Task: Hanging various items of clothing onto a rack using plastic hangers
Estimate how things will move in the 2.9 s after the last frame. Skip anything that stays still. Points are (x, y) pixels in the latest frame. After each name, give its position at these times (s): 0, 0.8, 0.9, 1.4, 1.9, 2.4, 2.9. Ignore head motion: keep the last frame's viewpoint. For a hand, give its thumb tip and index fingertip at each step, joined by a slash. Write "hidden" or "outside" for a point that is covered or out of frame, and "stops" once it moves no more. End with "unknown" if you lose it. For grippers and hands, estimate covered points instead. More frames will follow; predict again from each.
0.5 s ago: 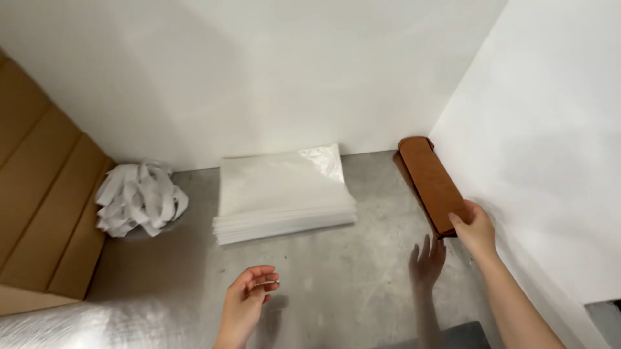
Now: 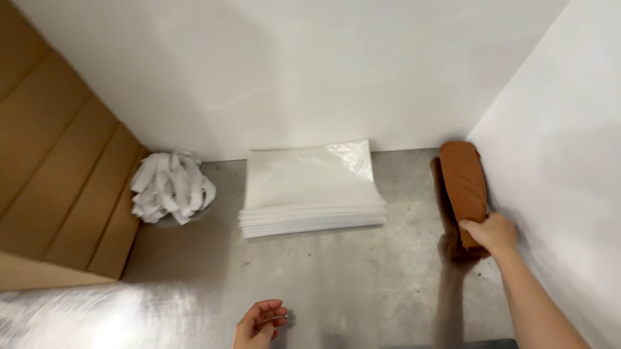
brown shirt: (465, 196) outside outside outside hidden hidden hidden
left hand: (265, 328)/(280, 308) outside outside unknown
right hand: (461, 226)/(479, 230) outside outside outside unknown

